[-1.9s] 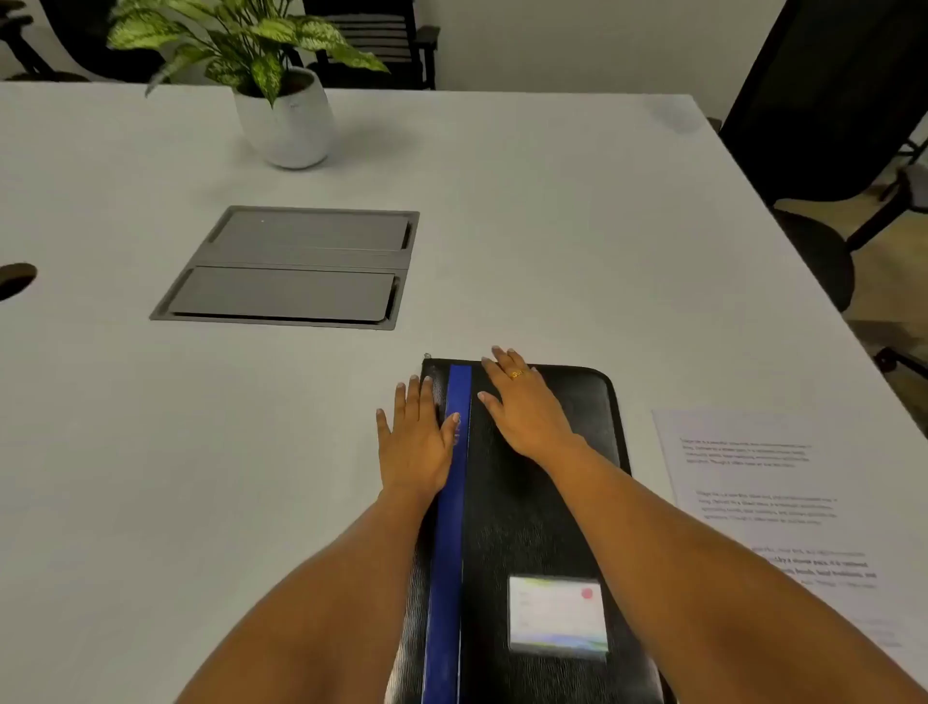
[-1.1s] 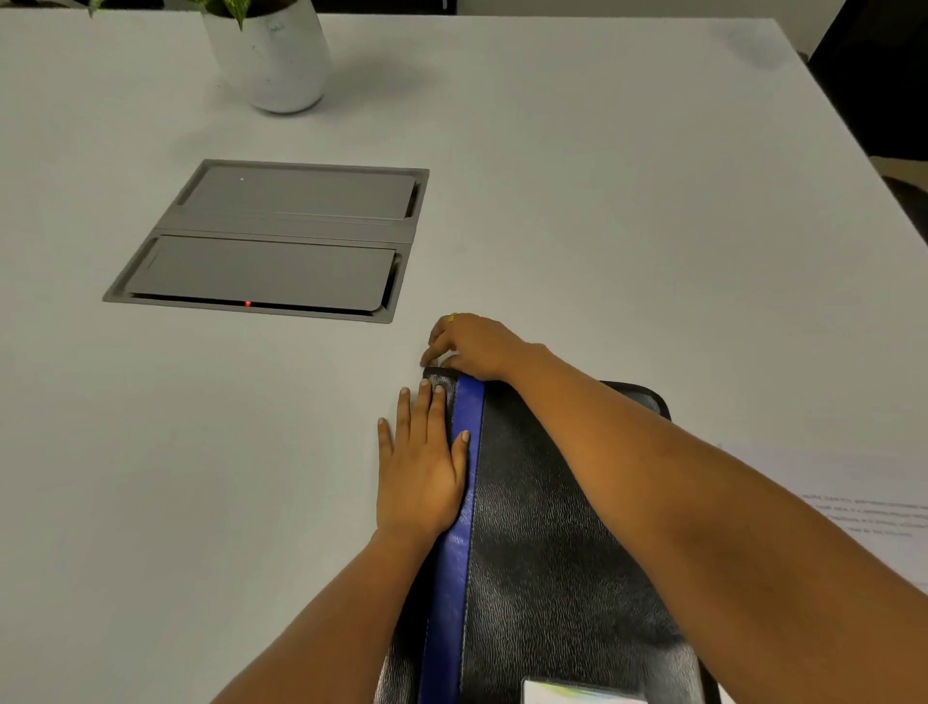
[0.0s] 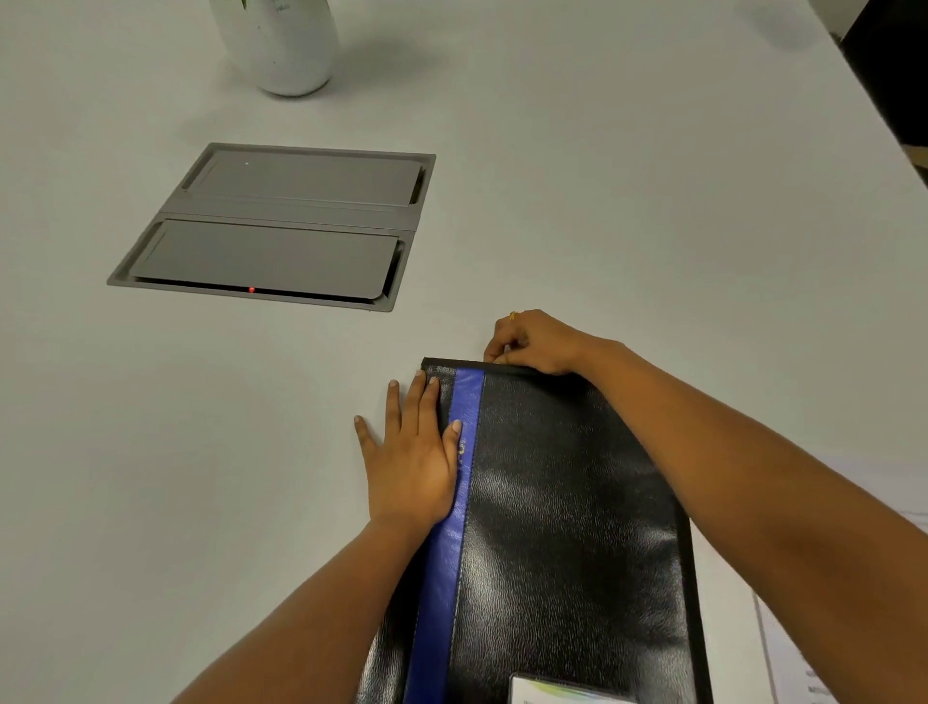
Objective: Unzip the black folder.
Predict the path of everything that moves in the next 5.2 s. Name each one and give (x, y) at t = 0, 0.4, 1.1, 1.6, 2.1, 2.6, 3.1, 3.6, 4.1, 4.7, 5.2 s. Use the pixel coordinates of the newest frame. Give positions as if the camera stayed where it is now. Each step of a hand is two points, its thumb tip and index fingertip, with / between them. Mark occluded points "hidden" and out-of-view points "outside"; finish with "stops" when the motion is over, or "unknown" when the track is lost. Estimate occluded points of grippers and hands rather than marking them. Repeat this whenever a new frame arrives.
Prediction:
black zip folder with blue stripe: (539, 566) (536, 566) (532, 564) (530, 569) (526, 565) (522, 562) (513, 557) (509, 550) (502, 542) stops
left hand: (453, 418)/(429, 374) (452, 417)/(429, 372) (512, 429)/(498, 377) (513, 429)/(498, 378) (512, 429)/(499, 377) (509, 428)/(497, 377) (510, 427)/(497, 381) (551, 467)/(529, 410) stops
right hand: (494, 361)/(486, 363) (543, 365)/(533, 368) (543, 368)/(530, 371) (612, 376)/(601, 378) (679, 419)/(673, 414) (692, 426)/(683, 423) (676, 428)/(683, 442) (686, 430)/(708, 456) (698, 486)/(709, 499) (704, 538)/(712, 544) (712, 557)/(712, 568)

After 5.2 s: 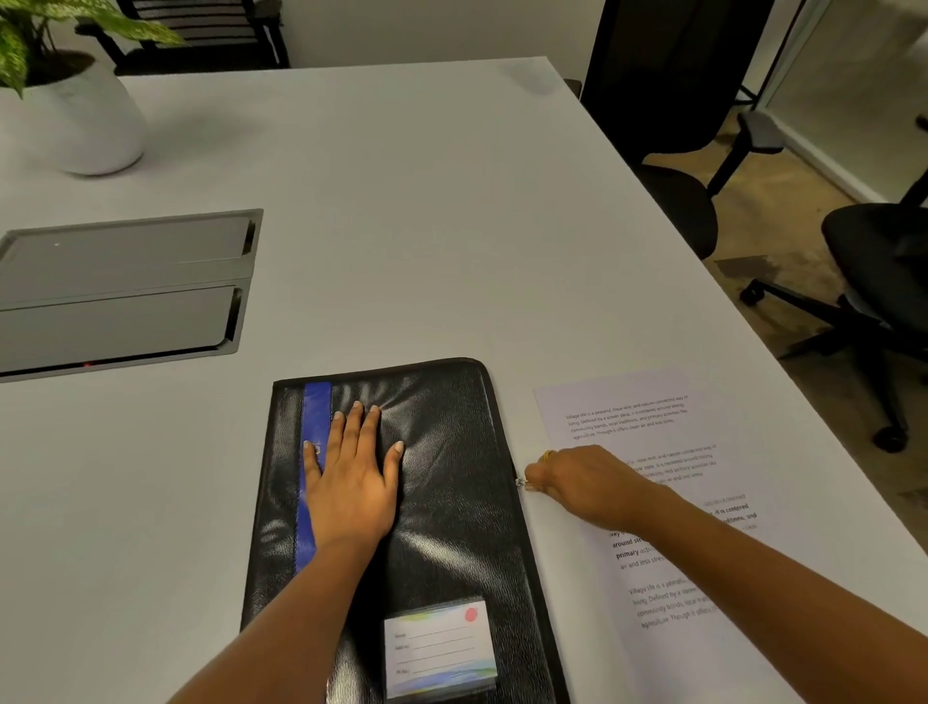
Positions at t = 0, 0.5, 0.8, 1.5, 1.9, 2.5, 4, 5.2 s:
left hand: (395, 440)/(369, 402) (394, 442)/(374, 403) (461, 501)/(433, 450) (470, 515)/(438, 458) (472, 515)/(439, 456) (465, 507)/(438, 457) stops
right hand: (530, 472)/(538, 484) (522, 474)/(538, 487) (524, 477)/(517, 469) (526, 484)/(525, 479) (528, 480)/(523, 477) (533, 484)/(530, 491) (524, 487)/(551, 521) (524, 491)/(554, 512)

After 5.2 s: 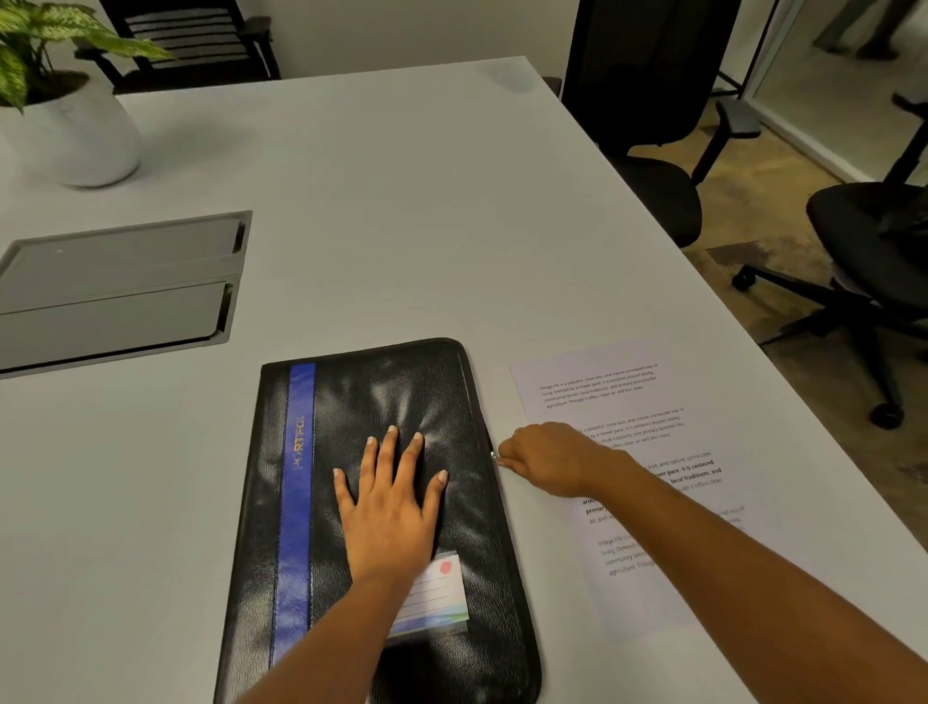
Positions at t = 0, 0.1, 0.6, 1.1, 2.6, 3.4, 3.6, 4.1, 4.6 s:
left hand: (440, 470)/(415, 427) (439, 470)/(414, 428) (439, 469)/(414, 428) (439, 470)/(416, 428) (439, 468)/(414, 427) (459, 501)/(397, 435) (461, 499)/(399, 441) (463, 494)/(395, 441) (463, 489)/(398, 439)
right hand: (496, 455)/(525, 473) (496, 456)/(523, 472) (497, 457)/(529, 475) (499, 453)/(495, 451) (502, 472)/(499, 473) (503, 458)/(502, 468) (506, 470)/(502, 483) (502, 473)/(509, 501) (506, 471)/(507, 492)

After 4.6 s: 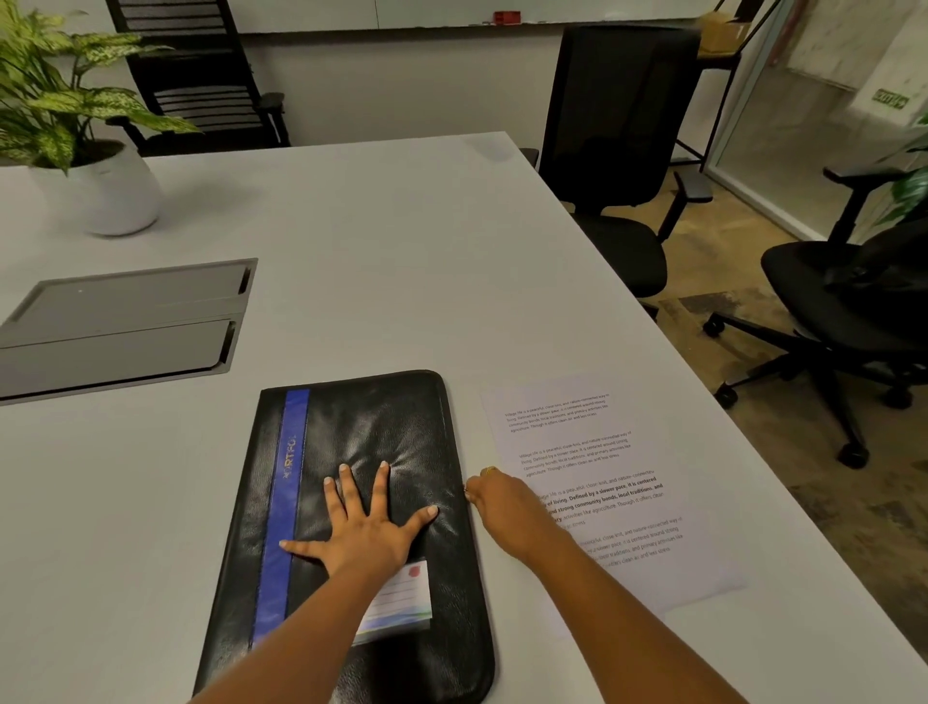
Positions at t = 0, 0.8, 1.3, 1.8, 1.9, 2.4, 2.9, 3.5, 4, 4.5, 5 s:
left hand: (434, 501)/(377, 456) (476, 512)/(403, 461) (471, 514)/(406, 463) (468, 511)/(406, 463) (469, 512)/(405, 464) (465, 511)/(406, 465) (467, 509)/(425, 494) (440, 498)/(448, 495) (447, 484)/(422, 470) (425, 507)/(384, 462) (477, 525)/(427, 536)
right hand: (473, 485)/(474, 506) (472, 487)/(468, 485) (475, 471)/(472, 473) (477, 472)/(473, 471) (475, 461)/(471, 462) (474, 475)/(471, 475) (474, 466)/(473, 467) (475, 483)/(470, 485) (469, 491)/(467, 489) (475, 501)/(472, 500) (475, 495)/(473, 494)

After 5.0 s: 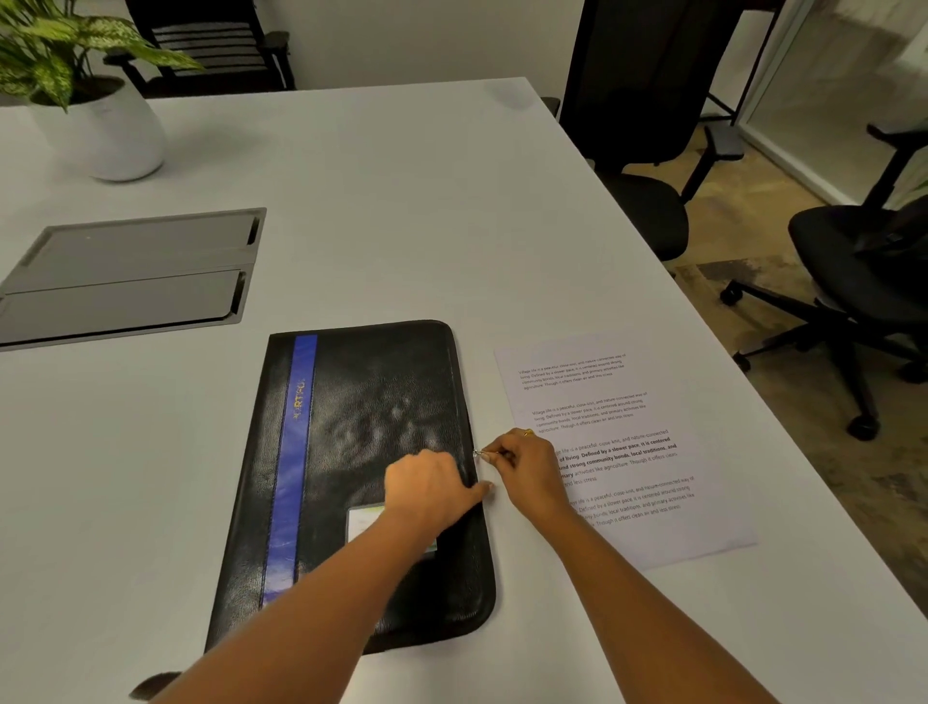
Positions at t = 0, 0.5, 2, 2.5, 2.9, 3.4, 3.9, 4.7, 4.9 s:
left hand: (489, 478)/(439, 487) (457, 483)/(462, 476) (461, 475)/(455, 467) (467, 471)/(459, 478) (475, 495)/(461, 489) (463, 507)/(460, 495) (458, 512)/(459, 501) (468, 545)/(464, 526) (464, 543)/(464, 526)
right hand: (488, 449)/(485, 448) (491, 459)/(487, 461) (498, 497)/(494, 499) (501, 511)/(497, 515) (510, 510)/(498, 516) (510, 527)/(496, 523) (513, 559)/(502, 552) (512, 564)/(509, 585) (517, 576)/(513, 593)

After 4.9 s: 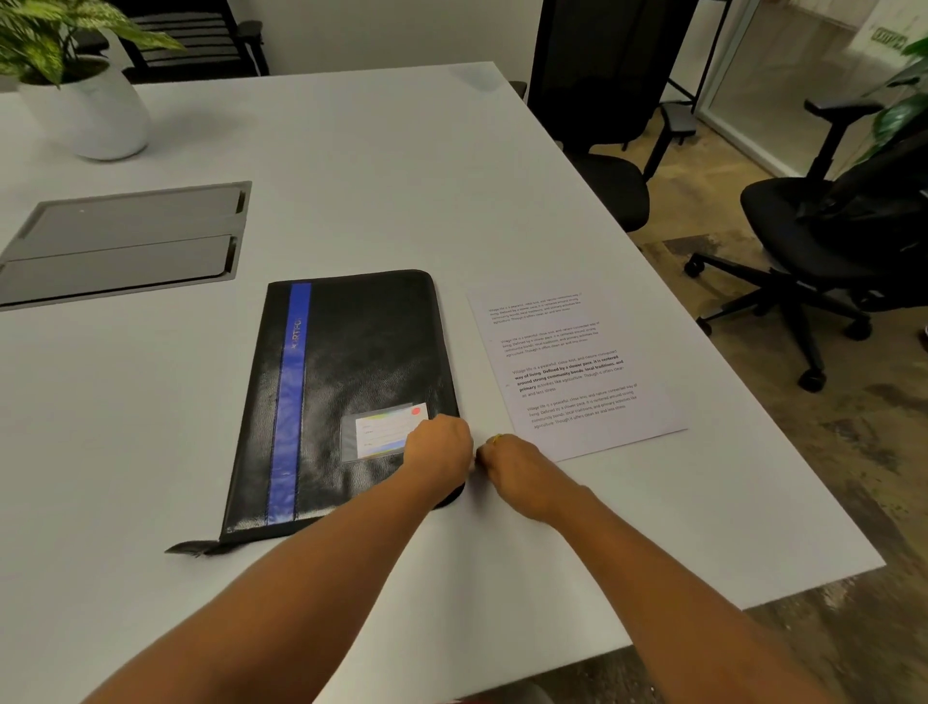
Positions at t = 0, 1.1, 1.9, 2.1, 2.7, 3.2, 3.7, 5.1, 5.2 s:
left hand: (443, 441)/(444, 432) (463, 474)/(449, 513) (449, 505)/(464, 523) (458, 500)/(467, 534) (436, 505)/(438, 539) (391, 525)/(388, 560) (398, 509)/(388, 533) (388, 515)/(382, 538) (387, 515)/(380, 539)
right hand: (488, 460)/(485, 477) (463, 495)/(467, 504) (453, 457)/(474, 485) (451, 461)/(476, 488) (458, 457)/(477, 484) (458, 458)/(478, 485) (413, 508)/(409, 454) (423, 497)/(411, 458) (423, 498)/(411, 458)

